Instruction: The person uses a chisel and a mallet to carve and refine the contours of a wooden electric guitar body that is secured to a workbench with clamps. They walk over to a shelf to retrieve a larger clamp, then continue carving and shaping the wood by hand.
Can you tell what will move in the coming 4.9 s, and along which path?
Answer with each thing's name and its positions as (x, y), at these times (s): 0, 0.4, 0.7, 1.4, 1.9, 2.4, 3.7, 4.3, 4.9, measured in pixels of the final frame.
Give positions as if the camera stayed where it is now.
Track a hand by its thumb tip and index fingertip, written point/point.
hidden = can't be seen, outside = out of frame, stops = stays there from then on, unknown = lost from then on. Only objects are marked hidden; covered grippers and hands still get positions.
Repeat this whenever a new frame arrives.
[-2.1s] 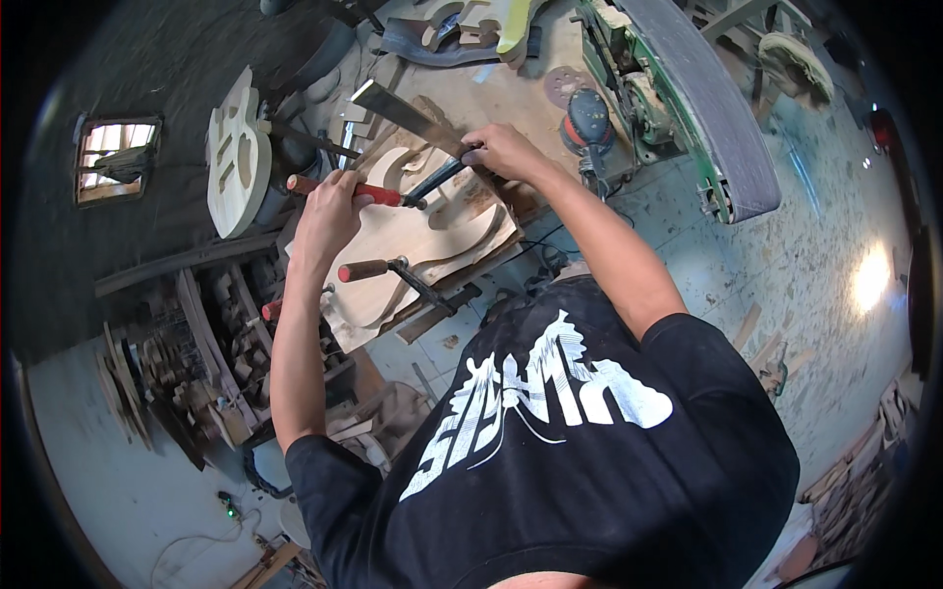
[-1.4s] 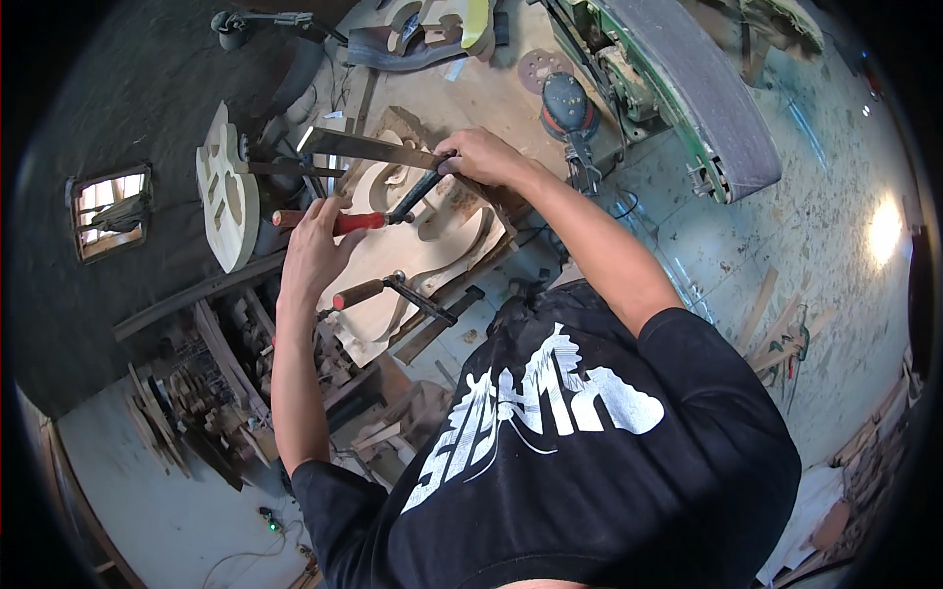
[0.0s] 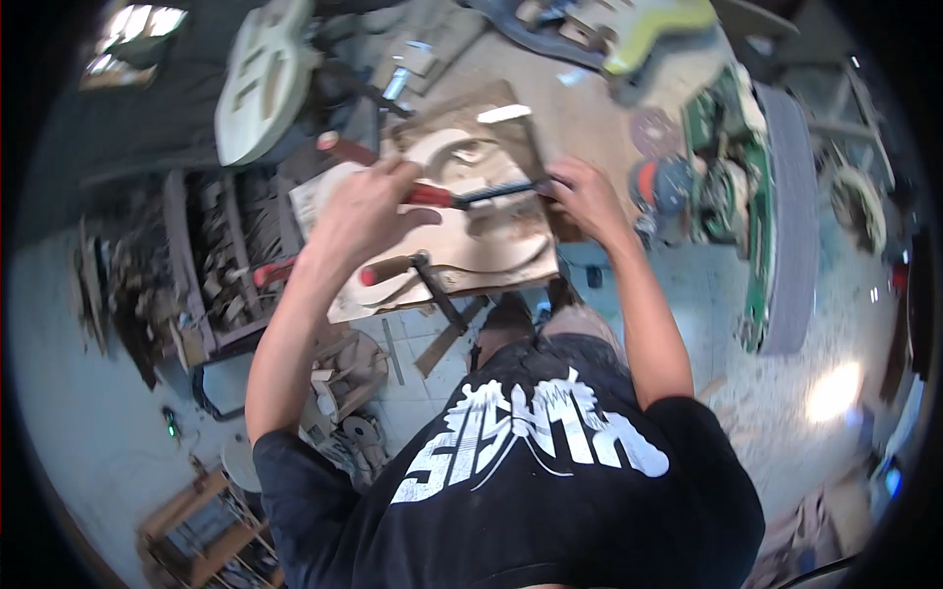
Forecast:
large F-clamp with red handle and blue-black arm: (494, 191) (511, 190) (506, 187) (502, 191) (502, 190) (502, 190) (507, 189) (509, 188) (518, 184)
left hand: (429, 200)/(414, 186) (451, 188)/(435, 188) (454, 184)/(417, 177) (434, 191)/(433, 175) (445, 181)/(407, 175) (447, 180)/(419, 167) (516, 163)/(535, 170) stops
right hand: (552, 189)/(543, 174) (567, 176)/(562, 172) (549, 177)/(554, 169) (554, 179)/(551, 167) (551, 177)/(548, 164) (551, 176)/(551, 164) (443, 183)/(435, 182) (437, 190)/(424, 181) (443, 181)/(443, 167)

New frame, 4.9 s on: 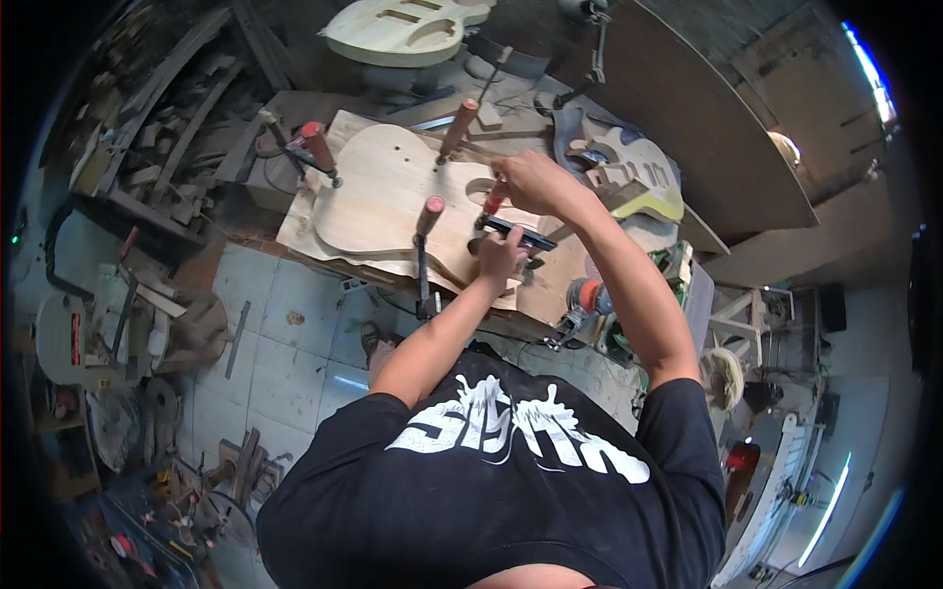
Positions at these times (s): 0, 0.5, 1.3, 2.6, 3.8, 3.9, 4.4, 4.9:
large F-clamp with red handle and blue-black arm: (519, 233) (493, 225) (510, 235) (515, 232) (512, 232) stops
left hand: (516, 226)/(515, 236) (514, 228)/(509, 235) (514, 232)/(506, 240) (521, 233)/(511, 239) (522, 229)/(517, 239) (521, 230)/(514, 238) (518, 230)/(509, 239) (511, 244)/(504, 248)
right hand: (498, 192)/(502, 184) (527, 233)/(525, 228) (542, 252)/(547, 249) (499, 197)/(491, 181) (498, 190)/(500, 181) (495, 198)/(490, 178) (503, 196)/(491, 188) (477, 187)/(496, 184)

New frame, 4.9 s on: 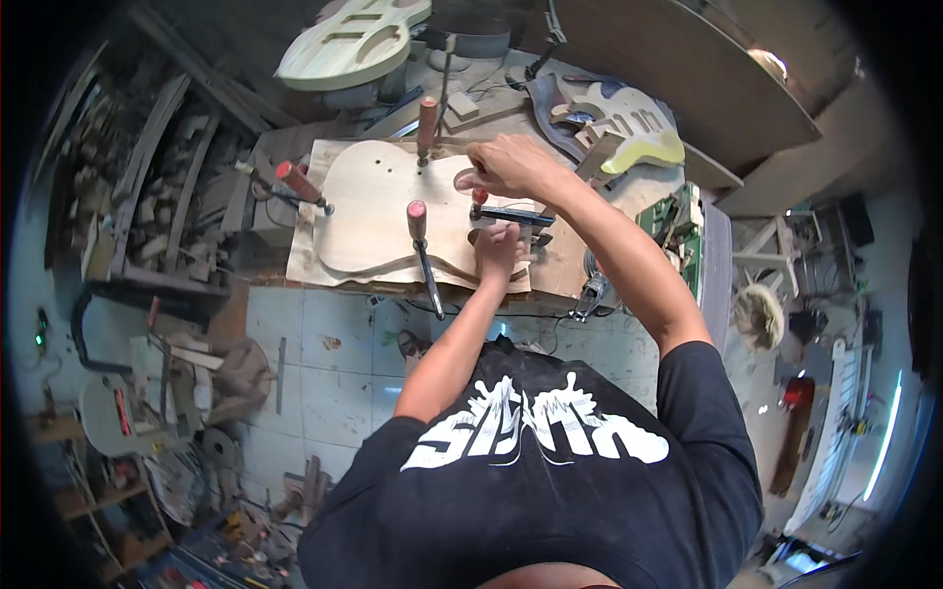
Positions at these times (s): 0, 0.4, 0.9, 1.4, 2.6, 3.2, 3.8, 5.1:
large F-clamp with red handle and blue-black arm: (513, 215) (500, 215) (516, 220) (516, 222) (524, 221) (528, 220) (531, 218) (538, 220)
left hand: (521, 227)/(516, 233) (539, 350)/(538, 345) (469, 175)/(462, 159) (422, 186)/(419, 182) (306, 287)/(309, 292) (310, 303)/(313, 308) (302, 310)/(306, 315) (310, 319)/(314, 321)
right hand: (468, 180)/(488, 173) (460, 191)/(460, 188) (447, 170)/(462, 184) (448, 168)/(455, 181) (465, 158)/(472, 182) (456, 168)/(472, 187) (458, 174)/(479, 189) (452, 173)/(469, 186)

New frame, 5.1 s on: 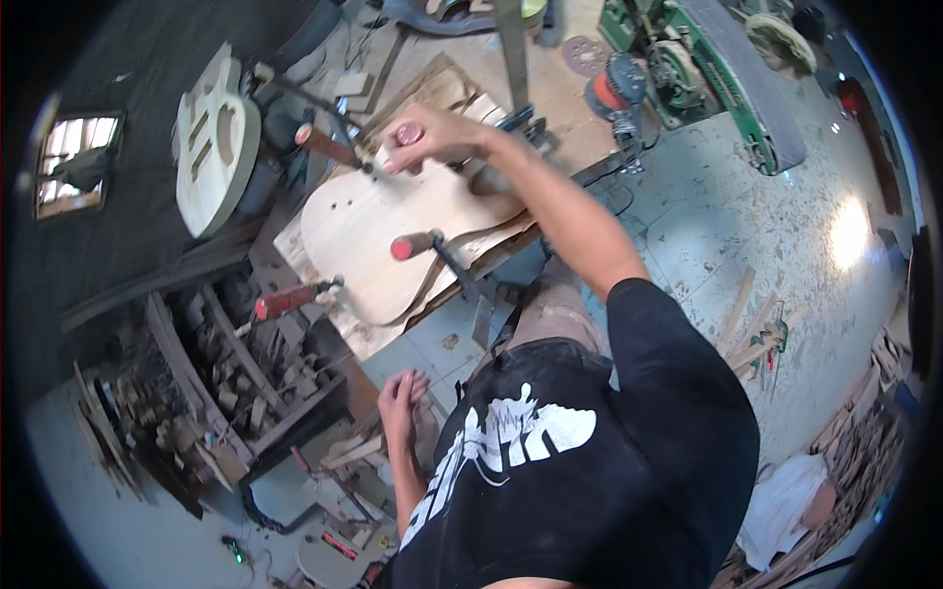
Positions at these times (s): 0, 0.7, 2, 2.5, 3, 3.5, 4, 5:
large F-clamp with red handle and blue-black arm: (510, 122) (490, 136) stops
left hand: (408, 374)/(412, 370) (429, 229)/(419, 227) (425, 248)/(400, 243) (433, 239)/(406, 246) (416, 213)/(419, 238) (415, 203)/(422, 232) (428, 212)/(429, 239) (430, 231)/(415, 247)
right hand: (384, 172)/(414, 162) (501, 311)/(482, 271) (484, 301)/(464, 265) (491, 299)/(469, 261) (496, 302)/(473, 262) (497, 302)/(473, 261) (497, 307)/(475, 267) (496, 310)/(472, 267)

